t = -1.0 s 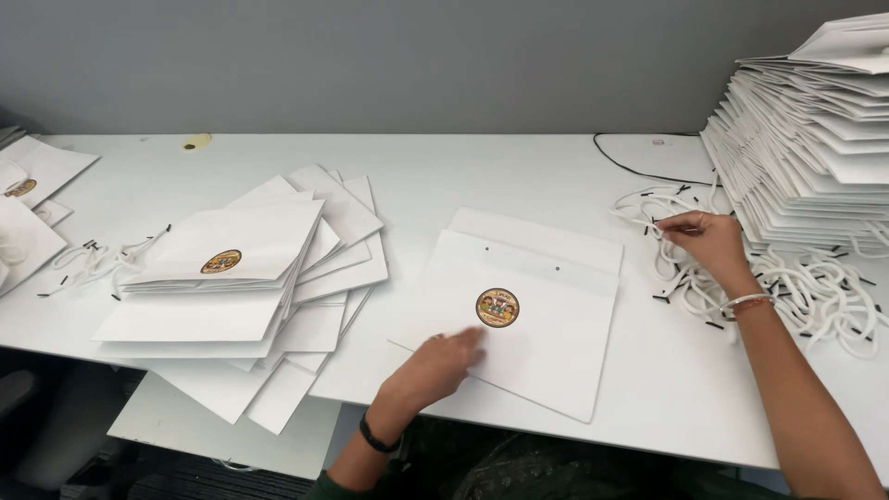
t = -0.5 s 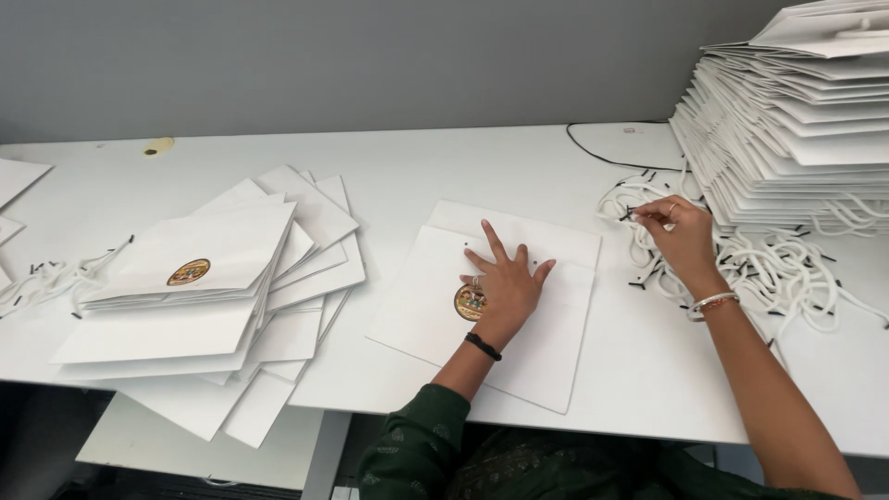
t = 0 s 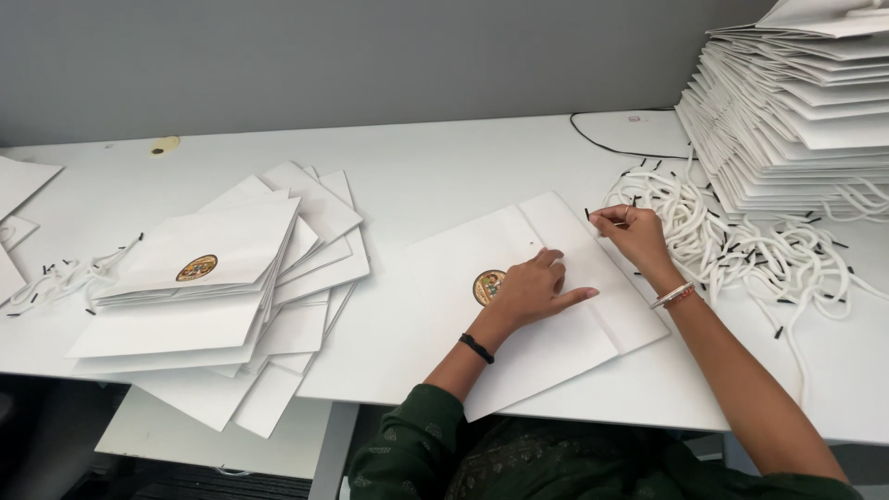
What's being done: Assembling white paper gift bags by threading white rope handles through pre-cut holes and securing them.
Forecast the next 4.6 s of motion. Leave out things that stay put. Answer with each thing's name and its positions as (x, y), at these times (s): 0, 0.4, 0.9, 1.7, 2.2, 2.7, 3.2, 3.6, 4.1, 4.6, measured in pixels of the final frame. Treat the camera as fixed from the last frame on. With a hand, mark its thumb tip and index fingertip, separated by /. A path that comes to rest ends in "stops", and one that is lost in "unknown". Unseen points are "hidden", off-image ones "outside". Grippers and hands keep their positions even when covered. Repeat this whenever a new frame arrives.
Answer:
white rope handle with black tips: (625, 236) (622, 244) (604, 250) (585, 254) (429, 246) (527, 269) (513, 284) (511, 283) (515, 277) (507, 301)
left hand: (592, 289)/(550, 285) (564, 263)/(527, 227) (544, 264)/(550, 245) (544, 245)/(545, 244) (283, 239)/(293, 235) (520, 331)/(523, 305) (492, 327)/(476, 323) (490, 339)/(483, 334) (501, 303)/(501, 294) (454, 306)/(446, 299)
right hand: (595, 218)/(597, 217) (593, 229)/(591, 222) (566, 250)/(564, 245) (562, 263)/(558, 236) (565, 270)/(553, 249) (561, 279)/(553, 253) (560, 280)/(556, 247) (561, 273)/(560, 253) (563, 275)/(559, 261) (564, 277)/(559, 261)

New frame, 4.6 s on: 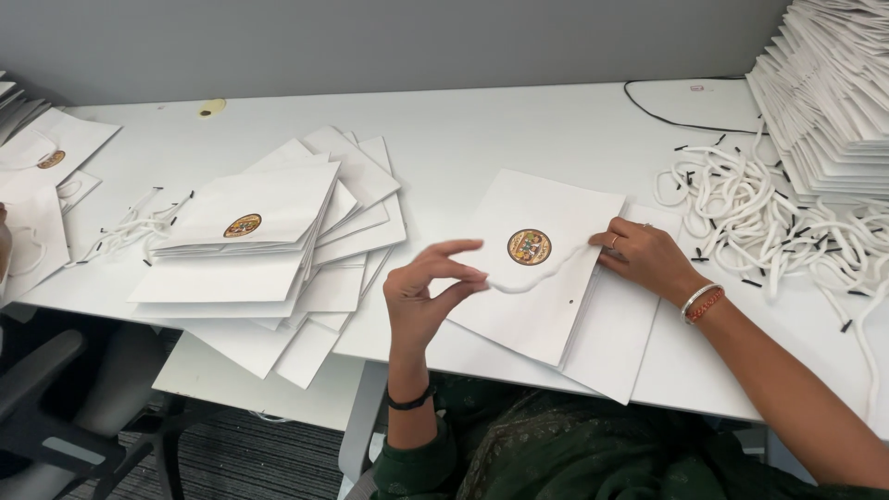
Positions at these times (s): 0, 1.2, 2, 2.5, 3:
white rope handle with black tips: (539, 279) (559, 268) (557, 266) (556, 267) (539, 262)
left hand: (484, 283)/(476, 274) (558, 293)/(561, 282) (561, 300)/(563, 290) (557, 309)/(564, 298) (560, 291)/(541, 277)
right hand: (599, 259)/(595, 243) (584, 273)/(592, 249) (571, 311)/(566, 302) (586, 316)/(591, 317) (651, 219)/(649, 220)

